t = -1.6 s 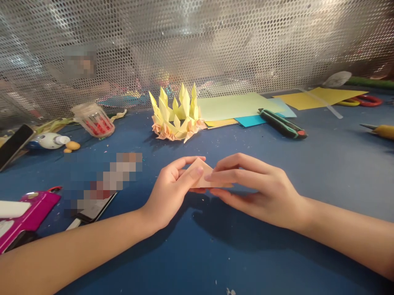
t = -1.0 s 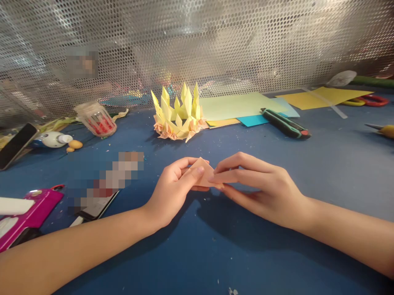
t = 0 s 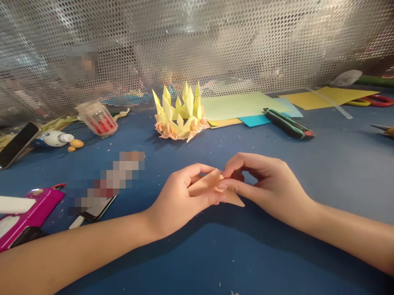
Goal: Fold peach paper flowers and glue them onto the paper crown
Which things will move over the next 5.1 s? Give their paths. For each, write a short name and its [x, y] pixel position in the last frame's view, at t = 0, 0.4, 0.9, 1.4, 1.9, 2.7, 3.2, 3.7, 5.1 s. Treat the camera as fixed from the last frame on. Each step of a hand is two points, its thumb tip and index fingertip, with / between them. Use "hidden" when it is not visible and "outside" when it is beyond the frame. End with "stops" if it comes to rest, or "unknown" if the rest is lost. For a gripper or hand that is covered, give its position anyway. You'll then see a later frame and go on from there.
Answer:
folded peach origami paper: [215, 184] [210, 175] [212, 176] [209, 188] [213, 187] [219, 195] [215, 181] [221, 175] [217, 172]
left hand: [231, 195]/[223, 179] [227, 179]/[216, 182] [220, 178]/[216, 165] [221, 177]/[211, 179] [218, 176]/[213, 181] [217, 178]/[216, 187] [206, 164]/[203, 175] [210, 168]/[209, 177] [220, 179]/[209, 181]
right hand: [216, 184]/[225, 183] [214, 183]/[222, 187] [219, 176]/[223, 183] [219, 181]/[221, 179] [219, 184]/[224, 174] [220, 183]/[232, 191] [218, 177]/[222, 174] [219, 174]/[217, 176] [226, 169]/[247, 162]

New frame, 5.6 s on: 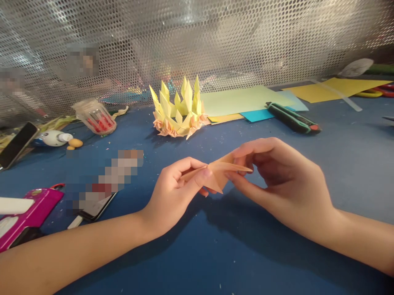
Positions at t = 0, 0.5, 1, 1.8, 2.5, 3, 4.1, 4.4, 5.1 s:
folded peach origami paper: [217, 172] [216, 175] [211, 178] [209, 182] [214, 173] [213, 177] [213, 174] [222, 173] [214, 178]
left hand: [215, 168]/[215, 179] [217, 170]/[216, 180] [217, 171]/[211, 182] [216, 175]/[212, 182] [213, 164]/[206, 176] [216, 172]/[211, 181] [215, 175]/[209, 181] [218, 176]/[218, 173] [213, 177]/[212, 159]
right hand: [229, 173]/[234, 161] [229, 179]/[218, 191] [226, 192]/[215, 195] [214, 193]/[220, 192] [219, 177]/[220, 175] [218, 176]/[220, 187] [218, 182]/[221, 183] [228, 171]/[231, 183] [224, 179]/[219, 185]

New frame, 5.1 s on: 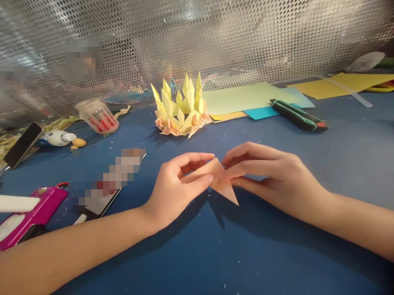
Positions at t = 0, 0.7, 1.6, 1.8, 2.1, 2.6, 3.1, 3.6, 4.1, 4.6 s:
folded peach origami paper: [218, 176] [215, 176] [223, 184] [224, 185] [227, 188] [230, 191] [225, 183] [218, 171] [226, 177] [226, 176]
left hand: [217, 175]/[215, 157] [220, 173]/[216, 165] [219, 178]/[221, 178] [223, 182]/[222, 180] [224, 184]/[217, 179] [224, 185]/[215, 191] [216, 176]/[212, 174] [213, 166]/[207, 169] [221, 171]/[223, 178] [220, 170]/[223, 182]
right hand: [228, 178]/[223, 183] [223, 182]/[228, 180] [223, 180]/[228, 184] [225, 183]/[234, 187] [226, 181]/[239, 189] [226, 183]/[240, 189] [223, 175]/[237, 191] [221, 175]/[227, 183] [226, 186]/[224, 172] [226, 179]/[230, 160]

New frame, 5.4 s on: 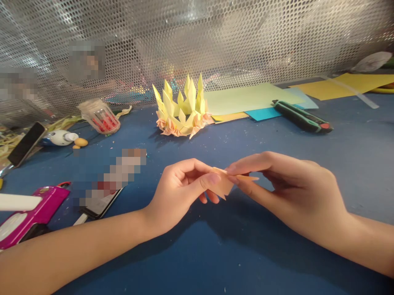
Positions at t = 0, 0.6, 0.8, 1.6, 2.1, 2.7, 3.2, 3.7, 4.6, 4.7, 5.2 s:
folded peach origami paper: [223, 182] [220, 183] [219, 184] [226, 182] [223, 175] [217, 171] [221, 162] [223, 165] [223, 169] [223, 169] [224, 173]
left hand: [223, 172]/[219, 182] [220, 170]/[219, 177] [219, 172]/[217, 181] [228, 186]/[225, 184] [226, 179]/[220, 154] [219, 170]/[209, 157] [215, 163]/[216, 150] [222, 172]/[221, 156] [226, 182]/[222, 160] [225, 182]/[220, 159] [228, 185]/[227, 171]
right hand: [233, 177]/[231, 179] [232, 185]/[219, 193] [225, 198]/[226, 202] [224, 186]/[219, 174] [233, 171]/[229, 185] [223, 184]/[220, 166] [221, 178]/[226, 174] [224, 178]/[225, 179] [220, 188]/[229, 187] [221, 188]/[234, 179] [221, 184]/[233, 169]

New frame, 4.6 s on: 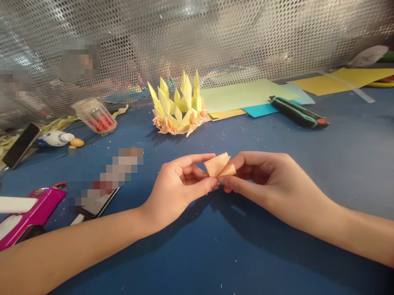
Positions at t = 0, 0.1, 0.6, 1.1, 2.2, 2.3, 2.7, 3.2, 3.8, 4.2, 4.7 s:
folded peach origami paper: [219, 166] [219, 166] [220, 170] [217, 169] [214, 175] [214, 175] [210, 180] [210, 189] [210, 185] [210, 183] [212, 183]
left hand: [222, 179]/[218, 157] [221, 179]/[217, 156] [224, 182]/[223, 167] [218, 172]/[211, 170] [214, 164]/[213, 163] [214, 163]/[212, 163] [213, 167]/[213, 169] [216, 172]/[214, 181] [218, 171]/[215, 176] [217, 170]/[218, 175] [218, 170]/[217, 170]
right hand: [216, 185]/[225, 183] [217, 185]/[230, 176] [217, 181]/[229, 165] [217, 181]/[224, 164] [228, 172]/[209, 173] [227, 173]/[209, 174] [221, 176]/[215, 188] [211, 183]/[212, 170] [210, 188]/[216, 192] [211, 183]/[218, 191] [212, 185]/[217, 189]

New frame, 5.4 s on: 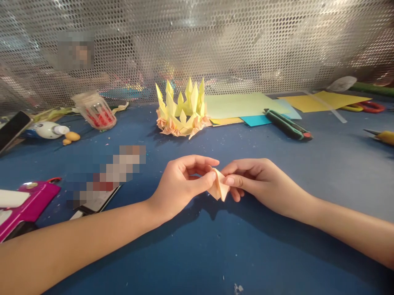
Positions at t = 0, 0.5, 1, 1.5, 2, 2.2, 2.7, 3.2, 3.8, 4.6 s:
folded peach origami paper: [219, 184] [215, 179] [217, 179] [220, 180] [219, 180] [219, 182] [216, 167] stops
left hand: [219, 174]/[219, 167] [215, 168]/[216, 168] [224, 174]/[218, 161] [229, 183]/[225, 172] [223, 172]/[217, 173] [224, 179]/[218, 172] [217, 167]/[208, 164] [225, 171]/[220, 173] [223, 172]/[218, 168] [224, 168]/[218, 164]
right hand: [219, 182]/[219, 187] [217, 186]/[211, 178] [217, 183]/[223, 188] [219, 180]/[229, 192] [219, 176]/[222, 189] [219, 177]/[224, 192] [220, 177]/[220, 176] [229, 167]/[229, 165] stops

